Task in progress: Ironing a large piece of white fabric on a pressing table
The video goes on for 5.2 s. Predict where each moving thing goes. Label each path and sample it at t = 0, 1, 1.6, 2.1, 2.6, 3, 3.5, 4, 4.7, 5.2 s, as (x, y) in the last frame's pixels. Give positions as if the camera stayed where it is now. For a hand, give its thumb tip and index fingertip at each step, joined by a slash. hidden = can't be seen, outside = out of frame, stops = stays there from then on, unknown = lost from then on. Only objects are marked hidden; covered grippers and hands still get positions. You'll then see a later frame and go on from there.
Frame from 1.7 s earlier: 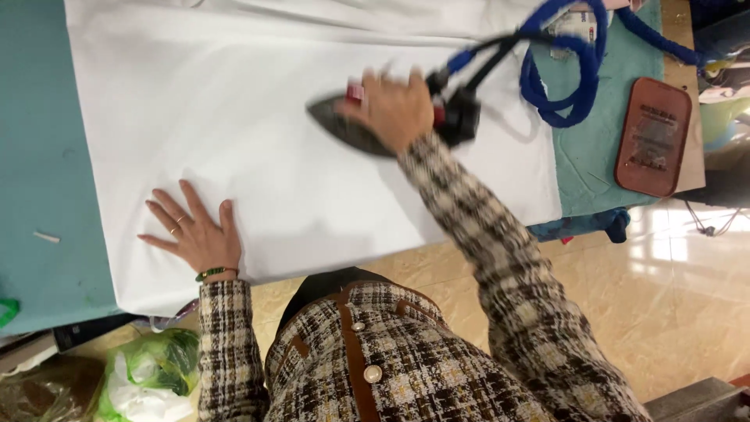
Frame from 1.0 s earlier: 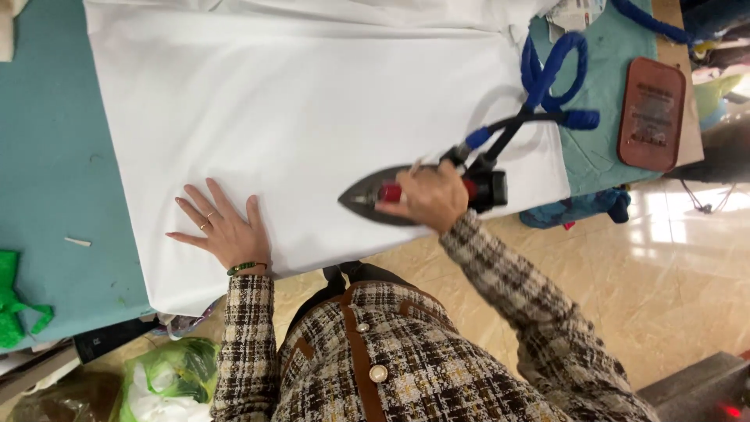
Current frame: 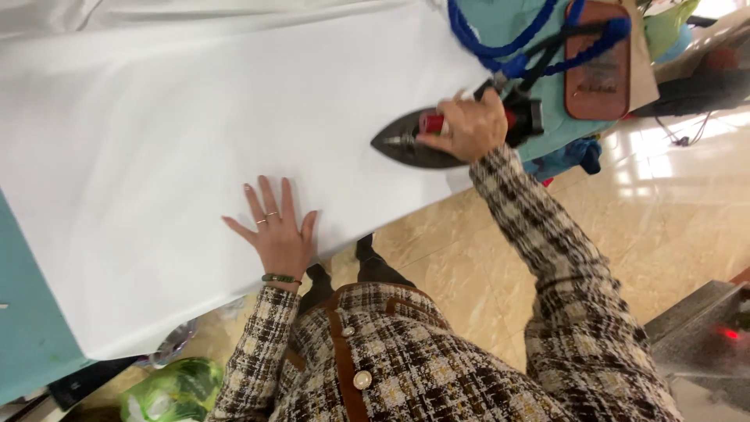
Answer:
black steam iron with red handle: (455, 131) (478, 119) (452, 70) (443, 141) (416, 47) (440, 160) (453, 51) (461, 103) (476, 126) (474, 127)
large white fabric: (234, 129) (272, 123) (257, 124) (244, 143) (237, 148) (241, 141) (255, 144) (262, 135) (275, 132) (271, 134)
left hand: (317, 207)/(281, 175) (343, 181)/(310, 153) (347, 180)/(313, 152) (339, 178)/(299, 152) (326, 178)/(288, 155) (326, 177)/(291, 156) (324, 177)/(288, 157) (351, 174)/(318, 150) stops
right hand: (413, 134)/(446, 114) (435, 135)/(464, 109) (409, 68)/(439, 52) (402, 149)/(430, 125) (363, 29)/(403, 17) (403, 176)/(429, 150) (399, 35)/(438, 15) (417, 106)/(445, 84) (442, 142)/(457, 116) (442, 139)/(457, 114)

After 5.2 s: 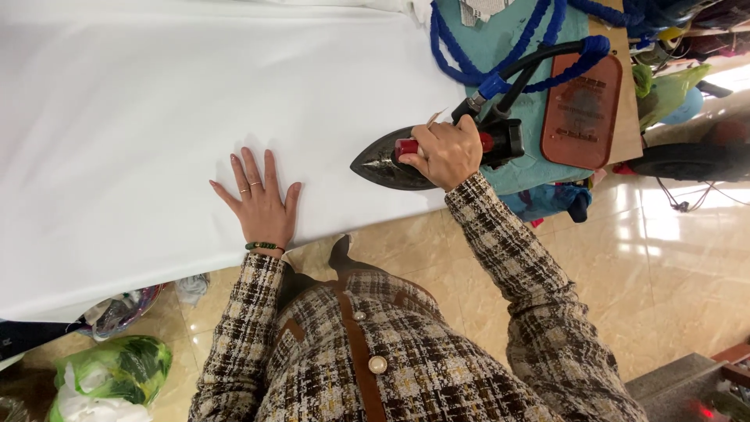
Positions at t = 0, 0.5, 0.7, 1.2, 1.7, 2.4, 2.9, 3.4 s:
black steam iron with red handle: (434, 154) (415, 88) (407, 100) (406, 121) (402, 112) (426, 168) (576, 159) (595, 132)
large white fabric: (223, 123) (220, 124) (224, 125) (221, 125) (208, 126) (209, 127) (245, 121) (240, 116)
right hand: (398, 160)/(420, 137) (373, 45)/(403, 52) (360, 69)/(389, 69) (361, 103)/(388, 98) (359, 91)/(388, 87) (404, 169)/(414, 168) (573, 112)/(585, 135) (603, 96)/(606, 90)

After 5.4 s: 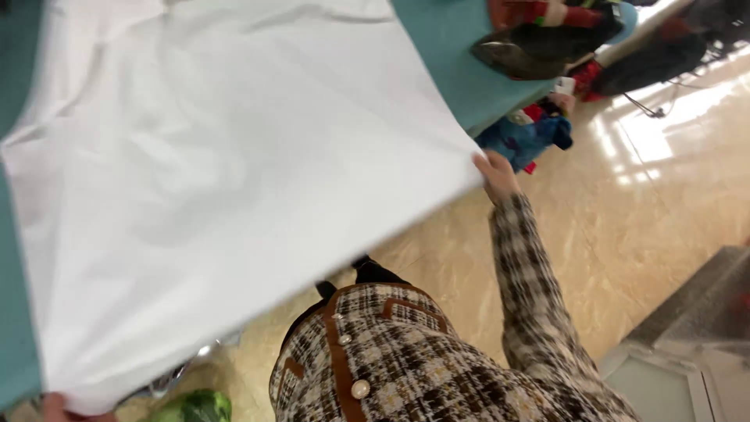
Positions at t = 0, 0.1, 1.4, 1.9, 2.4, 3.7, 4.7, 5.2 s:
large white fabric: (234, 164) (246, 175) (259, 145) (270, 120) (282, 128) (210, 123) (193, 125) (217, 131)
right hand: (473, 154)/(473, 153) (479, 175)/(478, 177) outside/(403, 0) outside outside (480, 143)/(469, 141) (352, 111)/(347, 81) (363, 45)/(356, 21)

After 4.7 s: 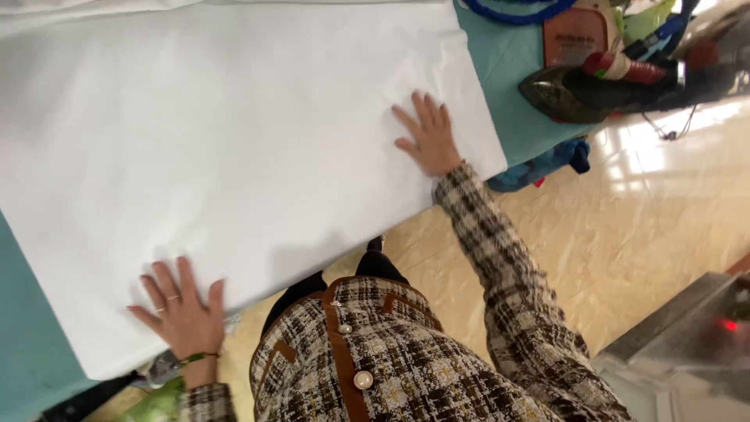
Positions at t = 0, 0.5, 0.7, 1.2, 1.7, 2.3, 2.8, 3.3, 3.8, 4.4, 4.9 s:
black steam iron with red handle: (599, 86) (599, 86) (599, 86) (619, 75) (576, 121) (443, 91) (445, 111) (459, 91) (466, 114) (476, 35) (487, 133)
large white fabric: (240, 141) (265, 150) (288, 146) (298, 145) (284, 145) (246, 144) (236, 137) (242, 131) (246, 128) (270, 72) (268, 42)
left hand: (222, 285)/(175, 256) (318, 220)/(276, 196) (308, 219)/(261, 206) (407, 212)/(382, 182) (337, 219)/(303, 200) (195, 245)/(143, 242) (93, 275)/(39, 278) (327, 185)/(301, 156) (322, 185)/(297, 157) (344, 168)/(316, 137) (343, 162)/(320, 130)
right hand: (398, 139)/(396, 106) (418, 72)/(411, 44) (446, 87)/(450, 48) (583, 82)/(628, 35) (538, 119)/(542, 77) (401, 95)/(423, 67) (405, 125)/(432, 107) (421, 105)/(444, 74) (411, 140)/(429, 108) (396, 44)/(419, 13) (412, 171)/(426, 138)

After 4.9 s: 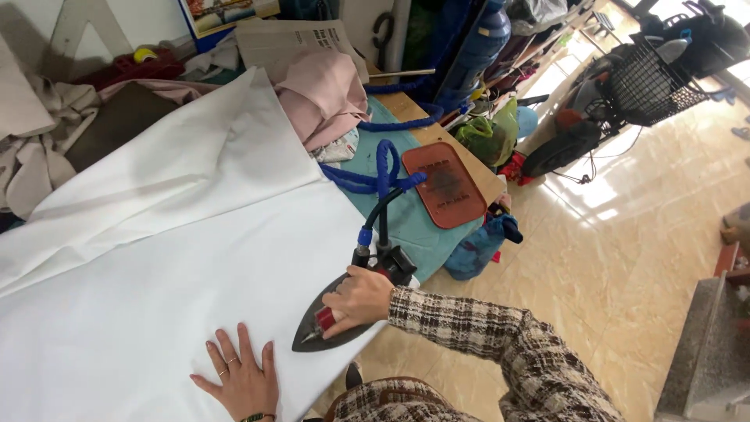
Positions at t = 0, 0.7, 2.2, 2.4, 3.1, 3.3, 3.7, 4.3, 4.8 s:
black steam iron with red handle: (349, 305) (329, 254) (356, 260) (347, 283) (228, 270) (257, 335) (234, 389) (189, 265) (265, 370)
large white fabric: (176, 275) (190, 298) (179, 356) (172, 364) (158, 362) (152, 341) (170, 330) (174, 350) (184, 338)
left hand: (269, 345)/(241, 325) (213, 383)/(171, 381) (305, 341)/(276, 325) (271, 358)/(234, 349) outside outside outside outside outside
right hand: (326, 337)/(334, 299) (297, 270)/(310, 239) (335, 281)/(342, 251) (336, 314)/(328, 282) (182, 290)/(204, 254) (223, 363)/(240, 317) outside/(218, 376) (131, 268)/(174, 234) (233, 398)/(260, 355)

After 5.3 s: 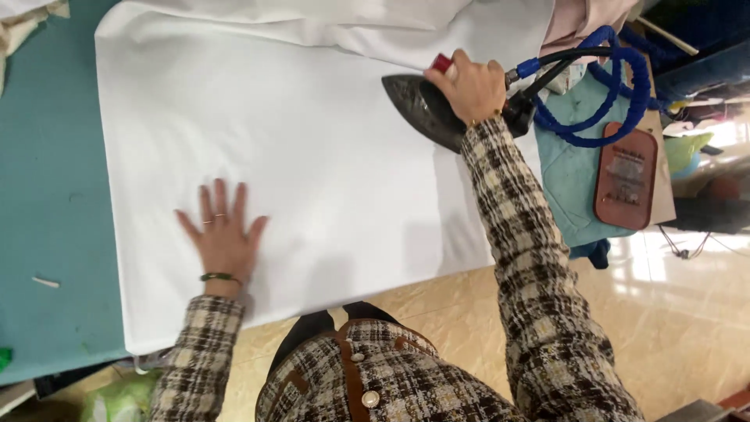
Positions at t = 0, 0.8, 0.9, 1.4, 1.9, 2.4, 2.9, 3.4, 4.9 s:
black steam iron with red handle: (455, 108) (445, 201) (446, 160) (442, 145) (434, 222) (410, 113) (379, 267) (272, 185) (207, 242)
large white fabric: (322, 164) (320, 158) (320, 154) (359, 185) (359, 185) (326, 183) (321, 168) (315, 151) (266, 158)
left hand: (267, 214)/(242, 180) (215, 212)/(179, 188) (246, 218)/(212, 204) outside unknown
right hand: (423, 74)/(456, 72) (408, 206)/(428, 174) (408, 157)/(436, 132) (405, 133)/(434, 108) (397, 229)/(423, 203) (368, 89)/(400, 75) (350, 287)/(357, 249) (220, 180)/(252, 153) (150, 249)/(187, 214)

